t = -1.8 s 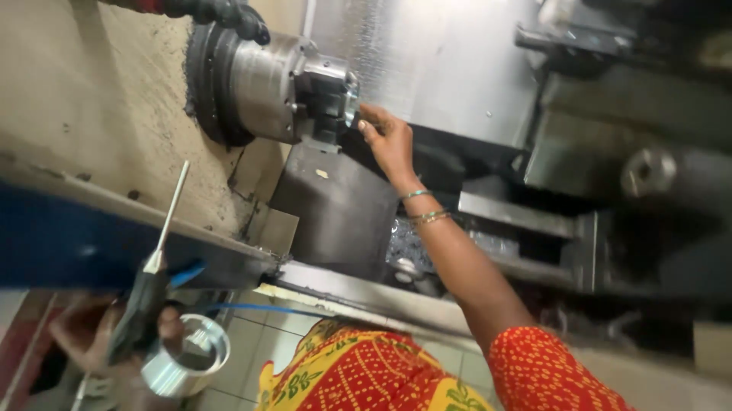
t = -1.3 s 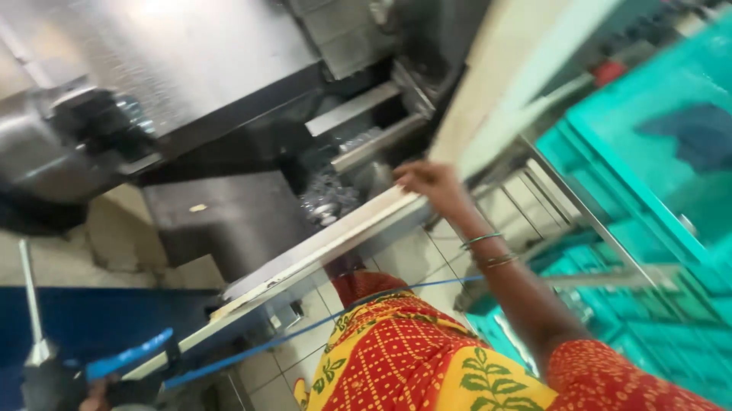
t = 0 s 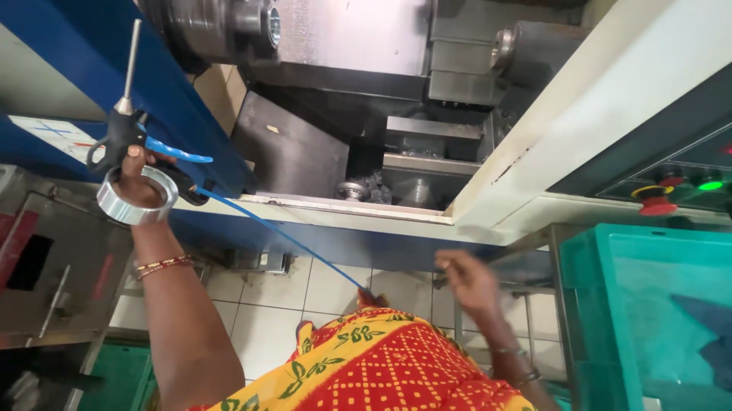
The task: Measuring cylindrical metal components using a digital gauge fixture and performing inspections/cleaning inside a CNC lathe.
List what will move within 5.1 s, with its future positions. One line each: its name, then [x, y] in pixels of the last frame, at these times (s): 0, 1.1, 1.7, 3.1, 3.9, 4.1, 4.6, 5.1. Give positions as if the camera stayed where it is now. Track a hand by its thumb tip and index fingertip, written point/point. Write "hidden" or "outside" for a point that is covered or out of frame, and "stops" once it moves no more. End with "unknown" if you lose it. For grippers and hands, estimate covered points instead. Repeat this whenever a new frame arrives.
machined silver metal ring: [137, 194] [365, 240] [395, 264] [230, 240] [251, 227] [247, 236] [234, 243] [252, 219]
black air blow gun with blue hose: [124, 137] [385, 193] [429, 210] [356, 235] [352, 229] [358, 228] [353, 249] [349, 234]
blue sliding lathe door with window: [74, 86] [232, 90] [338, 89] [368, 113] stops
left hand: [132, 150]/[147, 158] [379, 198]/[383, 191] [433, 237]/[443, 205] [231, 197]/[245, 203] [258, 205]/[256, 203] [260, 212]/[259, 206] [249, 210]/[266, 201] [247, 213]/[253, 205]
right hand: [450, 259]/[446, 250] [418, 265]/[414, 256] [422, 262]/[465, 226] [368, 266]/[371, 263] [364, 259]/[370, 263] [369, 255]/[371, 259] [366, 269]/[375, 277] [356, 261]/[362, 265]

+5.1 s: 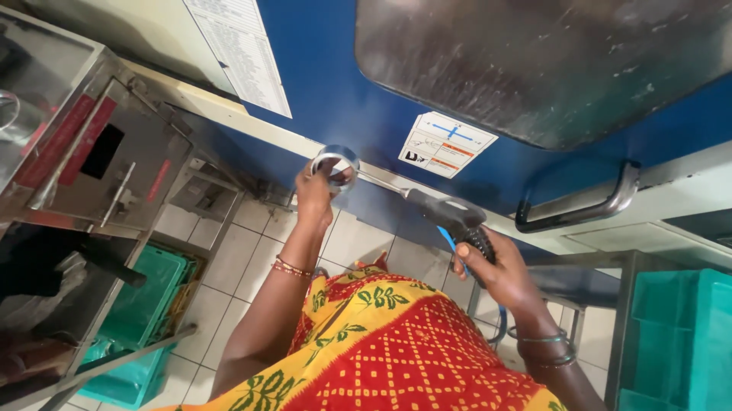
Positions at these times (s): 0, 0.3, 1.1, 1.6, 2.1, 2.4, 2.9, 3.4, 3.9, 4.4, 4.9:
machined silver metal ring: [335, 168] [338, 157] [327, 162] [316, 165] [285, 176] [252, 176] [250, 179] [255, 203] [264, 240] [215, 267] [10, 337]
black air blow gun with blue hose: [453, 216] [451, 205] [438, 220] [430, 205] [422, 215] [398, 221] [382, 230] [391, 250] [546, 291] hidden hidden
left hand: [333, 161]/[338, 153] [318, 141]/[337, 145] [315, 135]/[332, 137] [300, 137]/[319, 139] [281, 168]/[284, 151] [253, 142]/[266, 138] [245, 165]/[248, 151] [254, 199]/[259, 196] [222, 233]/[253, 242] [167, 265]/[194, 273] outside
right hand: [458, 246]/[457, 250] [453, 239]/[452, 238] [445, 252]/[446, 242] [432, 239]/[436, 235] [430, 251]/[432, 254] [403, 254]/[407, 258] [390, 261]/[396, 263] [396, 287]/[402, 284] [526, 331]/[507, 291] unknown

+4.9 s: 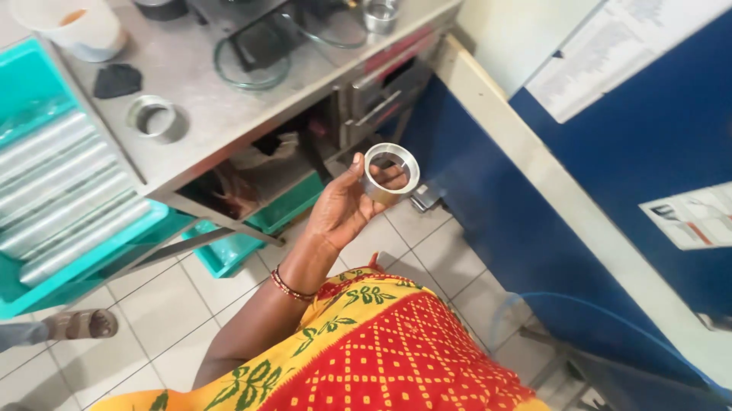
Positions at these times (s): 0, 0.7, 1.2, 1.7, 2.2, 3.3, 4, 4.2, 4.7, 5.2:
machined silver metal ring: [390, 172] [267, 116] outside outside outside outside outside outside outside outside
left hand: [356, 154]/[373, 173] [240, 119]/[257, 120] [207, 97]/[225, 105] [209, 109]/[224, 119] [206, 112]/[218, 120] stops

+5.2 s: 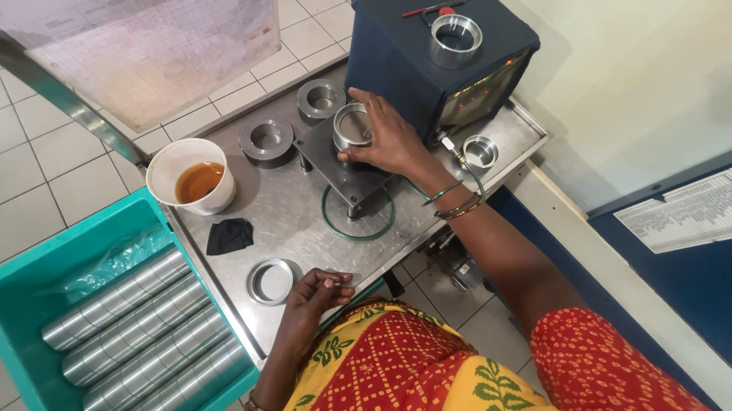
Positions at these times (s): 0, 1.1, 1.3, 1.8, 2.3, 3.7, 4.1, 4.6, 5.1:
machined silver metal ring: [356, 127] [357, 127] [367, 100] [349, 252] [337, 252] [353, 124] [353, 125] stops
left hand: [331, 280]/[338, 284] [332, 281]/[339, 284] [337, 286]/[340, 287] [367, 269]/[329, 214] [306, 232]/[323, 231] [346, 212]/[333, 200] [348, 188]/[348, 194] stops
right hand: [337, 164]/[353, 91] [359, 160]/[340, 89] [364, 139]/[353, 58] [350, 230]/[330, 232] [327, 286]/[321, 220] [334, 139]/[365, 97] [339, 143]/[359, 107] [335, 144]/[356, 103] [360, 152]/[328, 117]

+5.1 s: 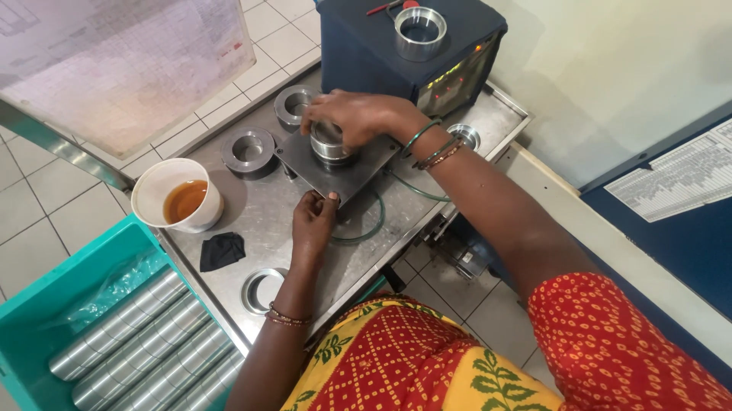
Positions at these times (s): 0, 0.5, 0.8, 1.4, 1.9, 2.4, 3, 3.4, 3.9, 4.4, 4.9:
machined silver metal ring: [331, 136] [331, 136] [330, 133] [330, 134] [331, 127] [334, 127] [365, 101] [352, 263] [331, 259] hidden hidden
left hand: [334, 194]/[334, 203] [334, 194]/[335, 203] [334, 194]/[335, 203] [335, 194]/[335, 202] [335, 194]/[334, 202] [336, 193]/[335, 201] [334, 196]/[331, 195] [266, 283]/[269, 274] [297, 328]/[302, 321] [500, 356]/[501, 348] outside
right hand: [342, 157]/[306, 126] [336, 152]/[313, 121] [319, 158]/[322, 106] [334, 159]/[311, 109] [318, 162]/[325, 94] [318, 148]/[337, 97] [375, 105]/[366, 81] [344, 285]/[349, 243] [317, 292]/[336, 237] [570, 392]/[575, 372] outside

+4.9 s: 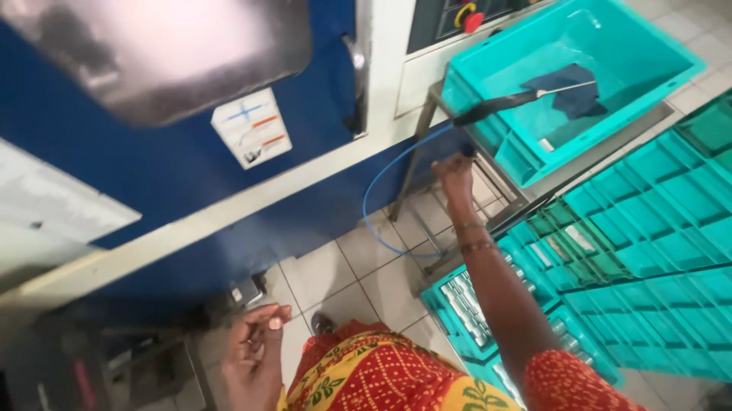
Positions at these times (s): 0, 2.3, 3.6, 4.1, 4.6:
black air blow gun with blue hose: [494, 107] hidden [422, 184] [383, 153] [360, 98]
blue sliding lathe door with window: [189, 97] [189, 97] [189, 97] [189, 97] outside

